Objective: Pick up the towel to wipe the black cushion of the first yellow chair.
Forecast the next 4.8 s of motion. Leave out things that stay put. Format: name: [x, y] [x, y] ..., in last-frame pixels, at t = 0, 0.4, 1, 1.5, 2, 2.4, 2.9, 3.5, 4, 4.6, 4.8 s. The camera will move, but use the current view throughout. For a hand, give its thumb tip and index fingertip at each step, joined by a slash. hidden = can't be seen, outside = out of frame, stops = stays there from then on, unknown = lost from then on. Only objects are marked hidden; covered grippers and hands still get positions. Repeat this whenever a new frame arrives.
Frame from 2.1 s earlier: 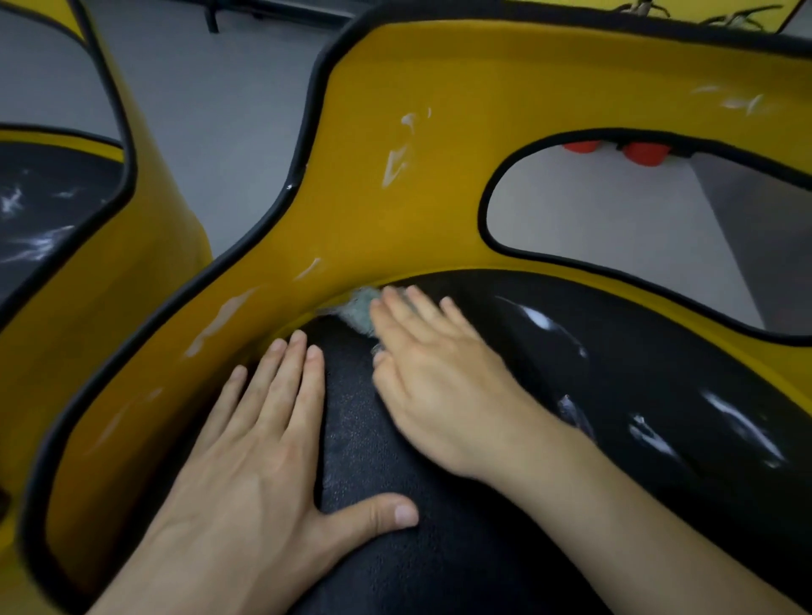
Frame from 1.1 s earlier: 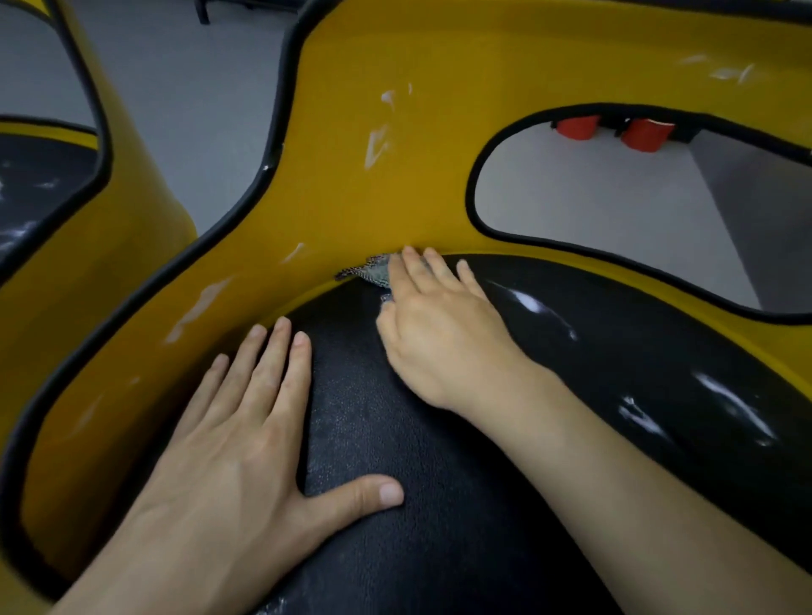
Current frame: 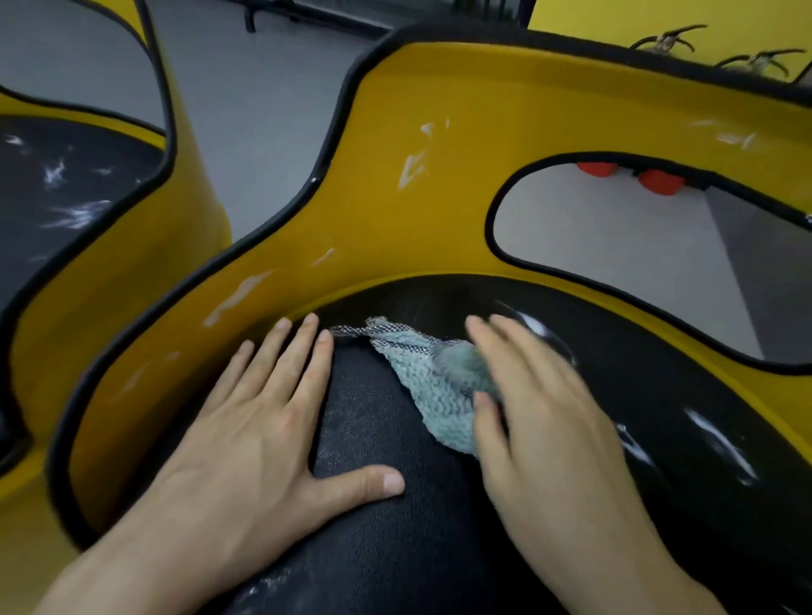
teal mesh towel: [438, 383] [404, 282] [414, 278] [447, 308] [486, 527] [526, 430] [541, 377] [558, 377] [569, 394] [558, 370] [556, 417]
left hand: [406, 483]/[333, 315] [400, 470]/[328, 347] [408, 483]/[330, 316] [390, 445]/[340, 308] [426, 415]/[422, 330] [478, 399]/[457, 320] [506, 423]/[460, 330] [529, 472]/[473, 328] [518, 504]/[444, 356] [515, 501]/[450, 358] [514, 503]/[450, 360]
right hand: [471, 398]/[453, 329] [396, 329]/[397, 279] [392, 310]/[389, 273] [417, 351]/[415, 301] outside/[455, 559] [495, 541]/[484, 459] [519, 440]/[500, 373] [532, 445]/[515, 365] [544, 471]/[529, 399] [537, 441]/[521, 374] [535, 529]/[518, 449]

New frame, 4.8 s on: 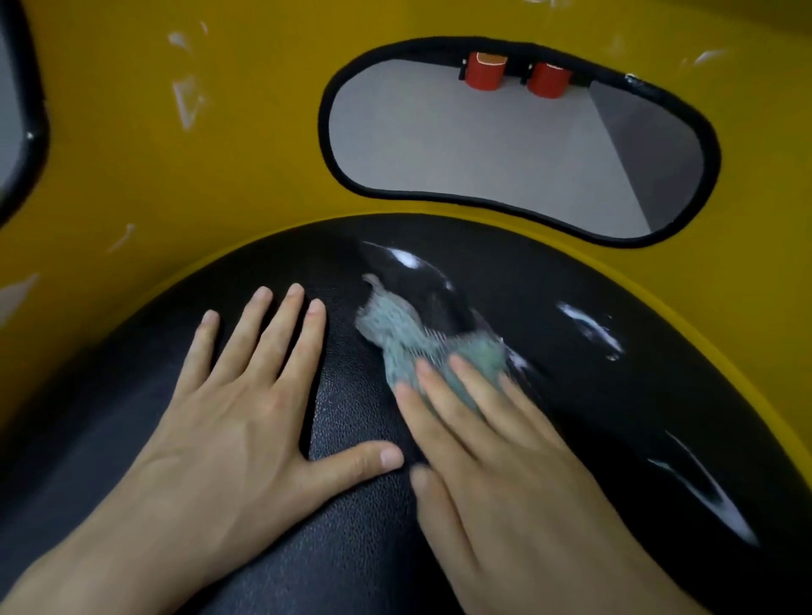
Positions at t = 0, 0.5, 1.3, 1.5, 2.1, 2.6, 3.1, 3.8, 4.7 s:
teal mesh towel: [429, 349] [402, 287] [386, 250] [388, 216] [403, 222] [399, 213] [392, 221] [421, 211] [341, 223]
left hand: [396, 448]/[320, 318] [395, 447]/[316, 322] [395, 438]/[313, 327] [396, 443]/[318, 324] [392, 431]/[313, 322] [389, 419]/[287, 334] [389, 421]/[291, 322] [385, 426]/[295, 323] [379, 419]/[297, 317]
right hand: [418, 468]/[402, 390] [395, 357]/[366, 297] [350, 304]/[361, 247] [345, 265]/[362, 219] [363, 276]/[373, 223] [357, 255]/[368, 206] [356, 261]/[364, 217] [370, 261]/[394, 214] [316, 271]/[314, 234]

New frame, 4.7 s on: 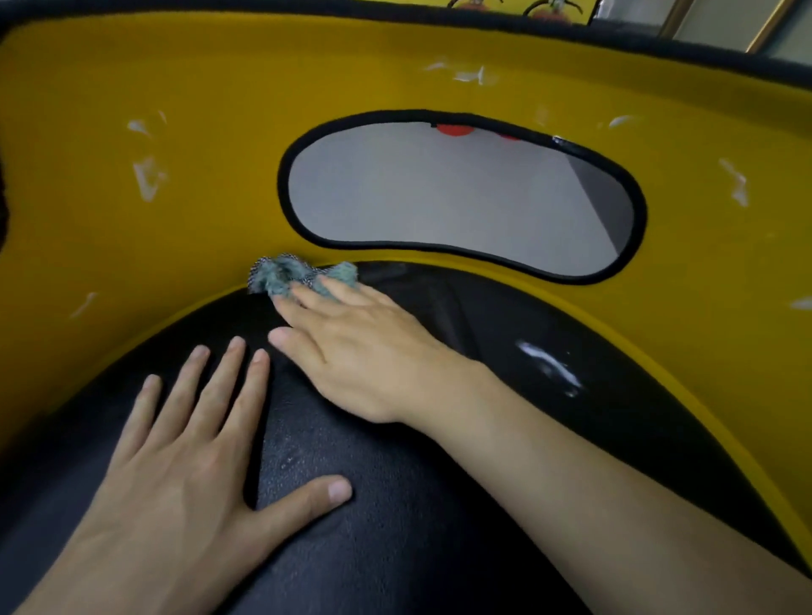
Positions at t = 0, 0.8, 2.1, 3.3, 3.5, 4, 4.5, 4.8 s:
teal mesh towel: [302, 276] [392, 268] [357, 312] [355, 310] [375, 394] [367, 375] [350, 293] [393, 407]
left hand: [342, 473]/[262, 370] [334, 488]/[242, 332] [341, 475]/[253, 373] [341, 476]/[259, 373] [342, 468]/[252, 376] [340, 475]/[256, 377] [339, 482]/[265, 375] [348, 490]/[290, 373]
right hand: [276, 326]/[277, 288] [366, 314]/[377, 273] [322, 385]/[327, 314] [354, 359]/[364, 299] [376, 496]/[383, 416] [357, 451]/[379, 387] [335, 333]/[351, 272] [381, 515]/[399, 429]

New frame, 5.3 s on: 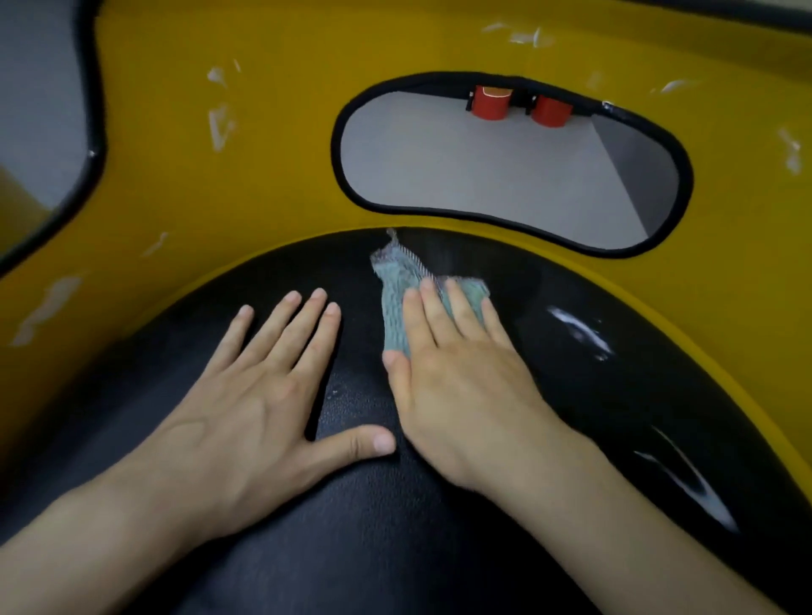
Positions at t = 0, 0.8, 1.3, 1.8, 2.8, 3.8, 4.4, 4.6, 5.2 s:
teal mesh towel: [410, 289] [424, 347] [445, 268] [467, 279] [510, 371] [511, 380] [515, 407] [498, 345] [489, 356]
left hand: [390, 439]/[336, 287] [421, 466]/[350, 302] [427, 435]/[372, 291] [449, 390]/[403, 285] [473, 461]/[377, 372] [475, 450]/[407, 301] [473, 448]/[404, 342] [450, 421]/[400, 351] [420, 390]/[396, 344]
right hand: [394, 338]/[415, 275] [410, 441]/[430, 388] [428, 314]/[447, 259] [449, 318]/[472, 265] [494, 464]/[511, 393] [541, 460]/[541, 420] [468, 531]/[526, 467] [444, 430]/[517, 326] [499, 413]/[498, 353]

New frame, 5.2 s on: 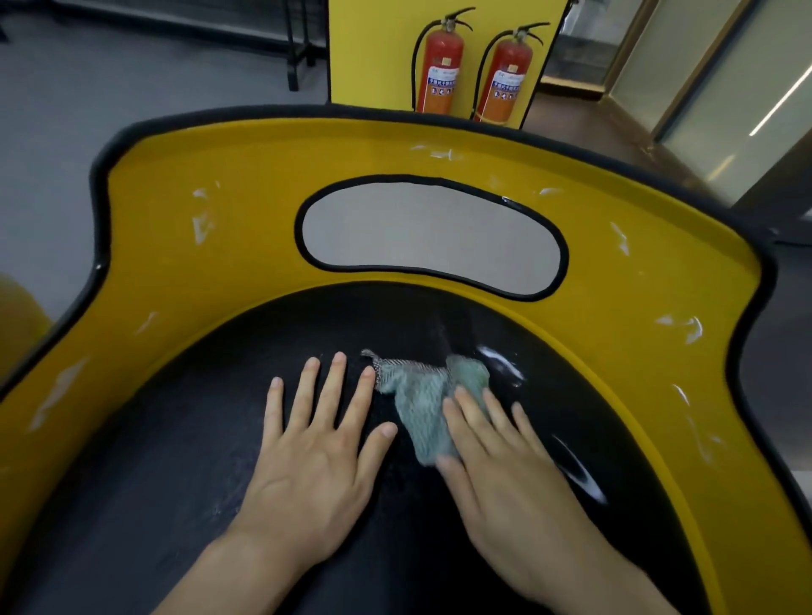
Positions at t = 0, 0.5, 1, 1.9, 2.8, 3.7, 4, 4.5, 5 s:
teal mesh towel: [431, 396] [455, 450] [423, 376] [438, 417] [427, 360] [442, 421] [413, 343] [420, 323] [432, 405]
left hand: [381, 426]/[359, 386] [387, 424]/[365, 376] [407, 450]/[364, 382] [416, 456]/[365, 373] [388, 434]/[362, 378] [397, 440]/[364, 376] [396, 438]/[361, 380] [395, 440]/[362, 383] [418, 472]/[365, 380]
right hand: [440, 442]/[439, 390] [486, 498]/[477, 467] [451, 437]/[452, 407] [469, 460]/[467, 436] [390, 451]/[435, 345] [468, 474]/[465, 441] [424, 381]/[425, 334] [423, 348]/[427, 312] [461, 462]/[458, 426]

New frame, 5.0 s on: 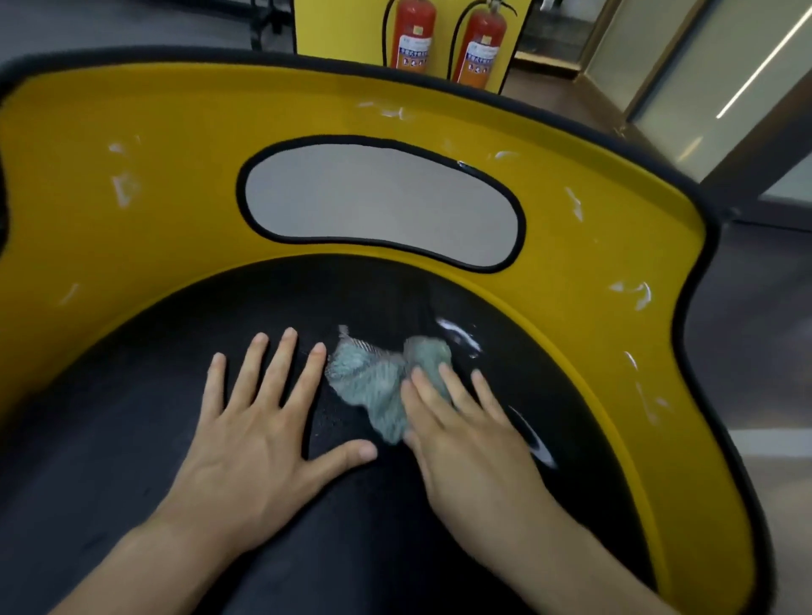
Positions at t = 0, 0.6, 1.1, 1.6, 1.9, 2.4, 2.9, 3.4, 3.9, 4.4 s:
teal mesh towel: [387, 378] [390, 389] [417, 391] [417, 343] [410, 327] [422, 353] [425, 389] [436, 366] [448, 325] [446, 300]
left hand: [368, 445]/[318, 354] [383, 454]/[316, 324] [426, 458]/[364, 347] [427, 460]/[365, 360] [429, 460]/[364, 367] [426, 460]/[362, 373] [428, 458]/[364, 368] [427, 455]/[363, 355] [431, 454]/[365, 341] [433, 454]/[366, 332]
right hand: [414, 434]/[414, 399] [423, 435]/[425, 411] [446, 471]/[445, 440] [436, 414]/[441, 377] [429, 352]/[423, 317] [444, 393]/[440, 367] [452, 443]/[454, 441] [456, 435]/[456, 404] [460, 369]/[458, 334] [455, 332]/[456, 302]

